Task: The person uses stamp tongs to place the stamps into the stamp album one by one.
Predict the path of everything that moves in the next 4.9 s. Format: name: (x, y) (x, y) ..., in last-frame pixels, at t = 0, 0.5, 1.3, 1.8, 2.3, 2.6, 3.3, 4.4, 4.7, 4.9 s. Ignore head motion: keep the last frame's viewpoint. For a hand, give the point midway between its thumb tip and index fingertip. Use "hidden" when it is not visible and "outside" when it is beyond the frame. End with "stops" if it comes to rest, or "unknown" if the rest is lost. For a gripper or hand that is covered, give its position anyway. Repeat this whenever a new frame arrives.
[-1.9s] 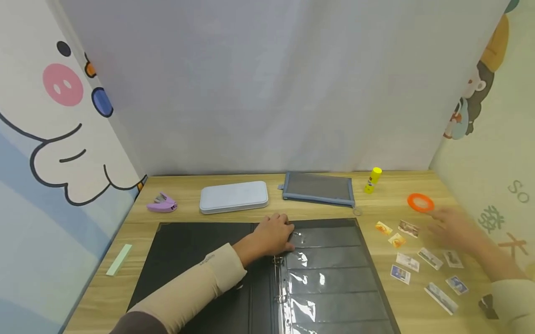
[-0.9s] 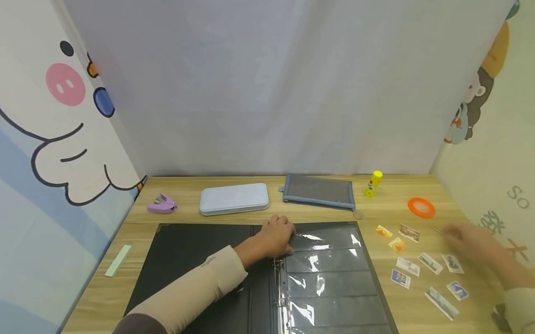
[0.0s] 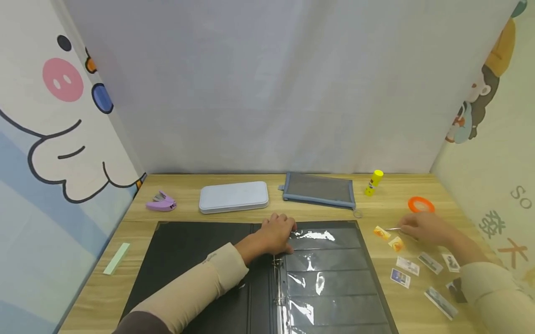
metal stamp tongs: (397, 228) (394, 229) (394, 229) (400, 231) (394, 231) (390, 235) (380, 237) (387, 229) (390, 234) (389, 232)
yellow-orange stamp: (382, 233) (382, 233) (382, 233) (382, 233) (382, 233) (382, 233) (371, 239) (375, 232) stops
right hand: (389, 225) (390, 226) (388, 227) (392, 221) (387, 227) (382, 230) (374, 231) (381, 225) stops

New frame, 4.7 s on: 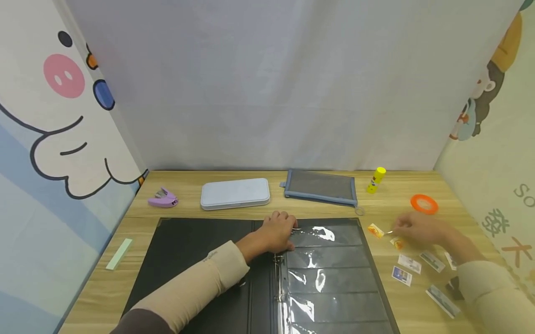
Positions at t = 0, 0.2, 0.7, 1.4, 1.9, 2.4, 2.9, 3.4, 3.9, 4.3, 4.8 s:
metal stamp tongs: (391, 232) (391, 230) (390, 230) (371, 211) (330, 209) (318, 227) (317, 228) (377, 220) (414, 232) (405, 226) (360, 203)
yellow-orange stamp: (375, 230) (375, 230) (376, 230) (356, 213) (315, 217) (309, 238) stops
yellow-orange stamp: (398, 242) (398, 242) (398, 242) (398, 242) (398, 242) (398, 242) (398, 242) (398, 242) (398, 242) (393, 235) (349, 213)
right hand: (384, 227) (385, 226) (382, 227) (365, 209) (324, 208) (313, 222) (314, 220) (370, 216) (404, 230) (397, 224) (355, 201)

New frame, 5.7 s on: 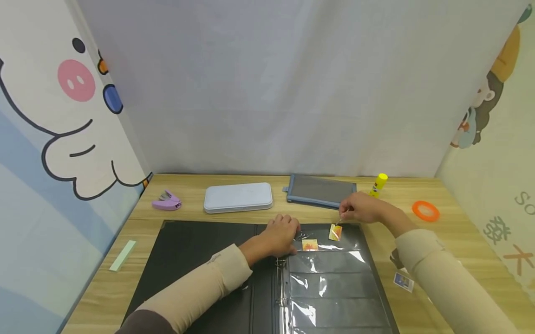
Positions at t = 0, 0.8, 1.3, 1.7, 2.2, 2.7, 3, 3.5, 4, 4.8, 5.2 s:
metal stamp tongs: (339, 220) (341, 231) (379, 215) (418, 227) (426, 234) (419, 232) (412, 227) (402, 228) (398, 229) (398, 231) (408, 228)
yellow-orange stamp: (335, 232) (341, 242) stops
brown picture stamp: (412, 236) (412, 236) (412, 236) (412, 236) (410, 236) (405, 237) (405, 238) (405, 238) (404, 239) (412, 245) (414, 247)
left hand: (293, 238) (293, 238) (297, 244) (297, 257) stops
right hand: (335, 215) (337, 224) (373, 212) (409, 221) (417, 228) (411, 228) (404, 225) (392, 223) (389, 223) (389, 224) (396, 221)

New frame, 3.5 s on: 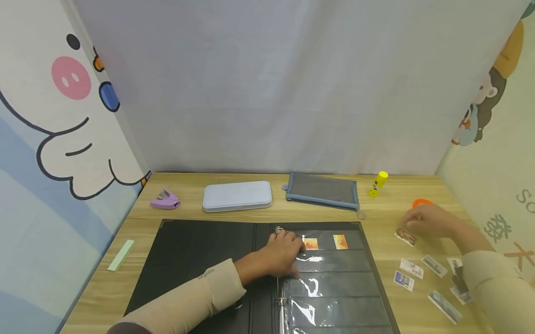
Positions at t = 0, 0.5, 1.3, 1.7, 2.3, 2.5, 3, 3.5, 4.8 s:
metal stamp tongs: (402, 226) (399, 227) (398, 230) (408, 226) (406, 226) (394, 218) (350, 219) (319, 227) (349, 233)
brown picture stamp: (405, 237) (405, 237) (413, 244) (414, 245) (407, 241) (391, 233) (346, 233) (317, 241) (311, 261)
right hand: (393, 222) (389, 221) (389, 223) (397, 220) (397, 223) (384, 214) (344, 215) (315, 222) (344, 228)

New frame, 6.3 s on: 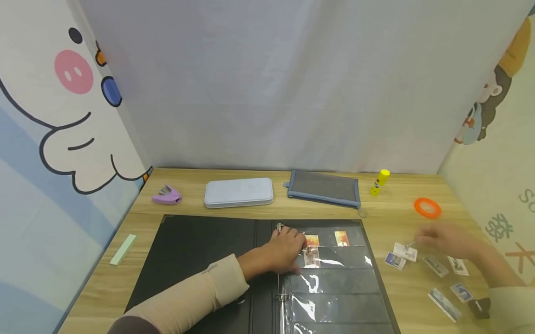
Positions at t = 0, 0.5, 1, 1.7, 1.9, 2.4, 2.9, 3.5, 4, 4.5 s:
metal stamp tongs: (412, 243) (406, 231) (359, 225) (347, 247) (348, 249) (349, 252) (351, 252) (388, 243) (410, 252) (403, 248)
pale pinkish-white stamp: (405, 251) (397, 240) (352, 235) (344, 258) (346, 261) stops
left hand: (297, 255) (298, 256) (297, 255) (297, 255) (297, 255) (298, 256) (298, 256) (302, 272) (299, 278) (300, 277)
right hand: (405, 238) (398, 226) (354, 222) (342, 240) (344, 242) (345, 243) (345, 241) (381, 235) (400, 246) (394, 242)

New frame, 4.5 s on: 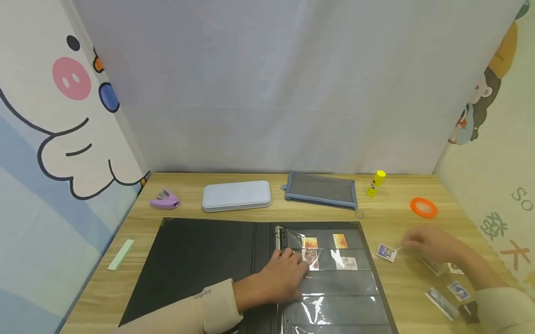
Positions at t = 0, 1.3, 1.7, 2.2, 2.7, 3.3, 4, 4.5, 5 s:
metal stamp tongs: (400, 248) (321, 269) (318, 274) (328, 261) (385, 246) (443, 252) (445, 263) (411, 243) (356, 248)
blue-purple stamp with white border: (386, 252) (312, 281) (310, 287) stops
white stamp with gray-green picture: (434, 266) (434, 266) (434, 266) (434, 266) (434, 266) (434, 266) (431, 264) (397, 245) (346, 255)
right hand: (391, 242) (319, 260) (315, 264) (326, 253) (378, 239) (432, 245) (433, 256) (402, 236) (353, 241)

